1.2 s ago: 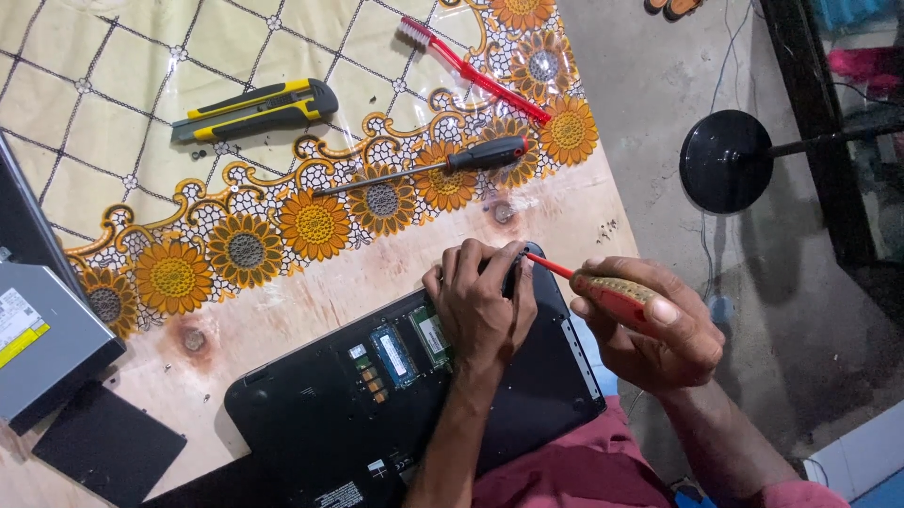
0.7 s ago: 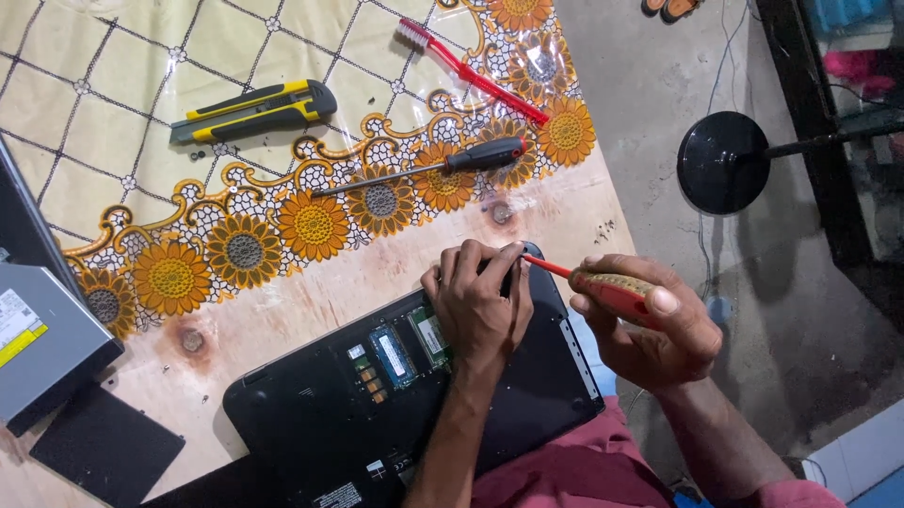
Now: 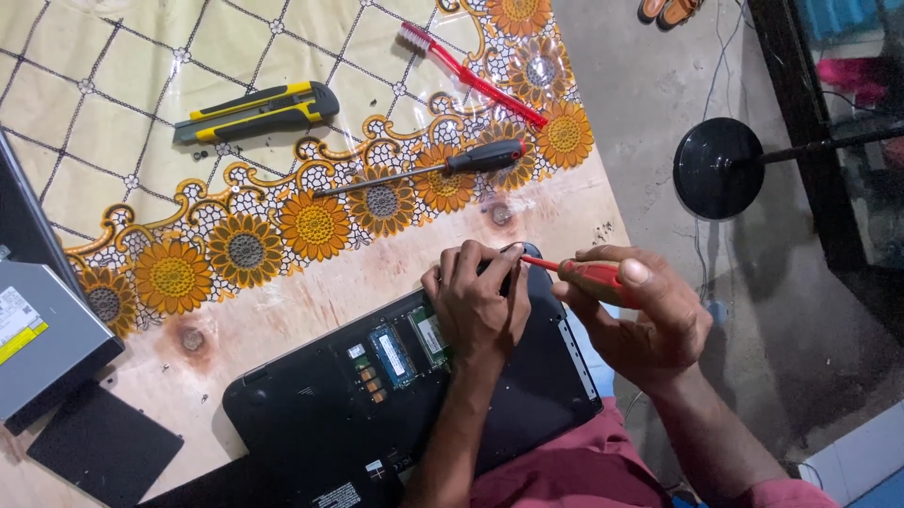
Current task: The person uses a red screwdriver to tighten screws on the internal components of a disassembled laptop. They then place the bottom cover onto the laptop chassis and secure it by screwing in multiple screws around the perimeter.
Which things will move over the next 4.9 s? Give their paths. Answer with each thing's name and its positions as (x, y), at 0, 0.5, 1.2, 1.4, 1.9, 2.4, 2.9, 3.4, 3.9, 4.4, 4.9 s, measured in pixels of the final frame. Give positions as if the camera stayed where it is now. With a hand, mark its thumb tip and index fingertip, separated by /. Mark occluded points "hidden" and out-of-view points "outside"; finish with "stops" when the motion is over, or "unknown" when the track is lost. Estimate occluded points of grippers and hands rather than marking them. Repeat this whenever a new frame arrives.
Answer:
red screwdriver: (588, 275) (608, 270) (597, 267) (597, 265) (595, 262) (588, 263) (586, 255) (592, 268) (577, 264) (579, 261) (561, 267)
right hand: (565, 296)/(638, 278) (589, 289)/(674, 271) (578, 282)/(660, 262) (582, 283)/(659, 260) (612, 303)/(632, 259) (590, 302)/(620, 290) (606, 274)/(628, 274) (578, 296)/(619, 291) (557, 304)/(598, 273) (585, 302)/(610, 275) (550, 282)/(577, 281)

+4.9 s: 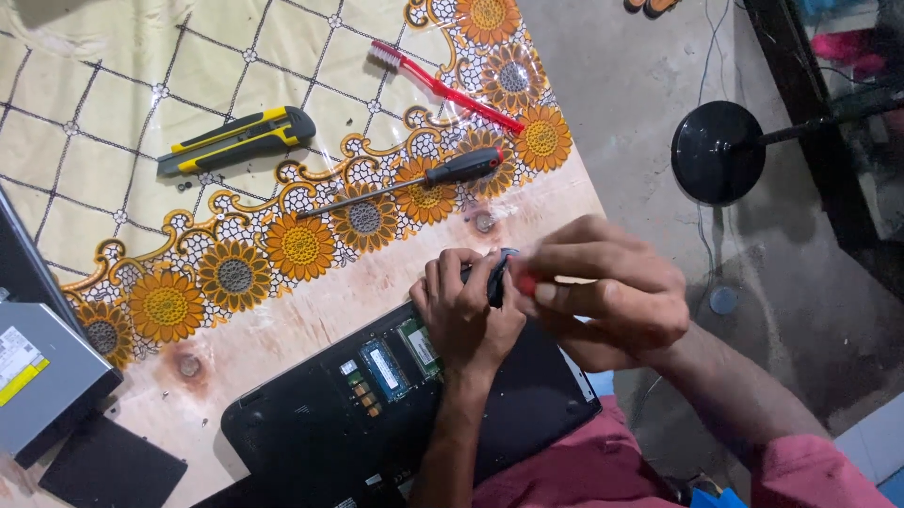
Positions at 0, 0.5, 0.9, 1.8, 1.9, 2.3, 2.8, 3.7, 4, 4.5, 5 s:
red screwdriver: (527, 279) (532, 262) (532, 259) (552, 265) (547, 269) (549, 274) (536, 285) (547, 258) (559, 276) (547, 276) (703, 331)
left hand: (505, 273)/(502, 258) (511, 270)/(503, 260) (512, 270)/(506, 256) (510, 266)/(503, 255) (511, 266)/(504, 256) (517, 275)/(505, 247) (520, 282)/(506, 253) (520, 275)/(504, 254) (522, 280)/(503, 254) (518, 279)/(503, 256) (533, 285)/(498, 252)
right hand: (518, 295)/(542, 293) (494, 290)/(531, 271) (499, 292)/(533, 270) (524, 281)/(560, 274) (518, 293)/(561, 276) (520, 293)/(566, 283) (532, 304)/(549, 294) (520, 277)/(565, 276) (547, 324)/(577, 280) (522, 289)/(571, 278) (677, 294)/(683, 279)

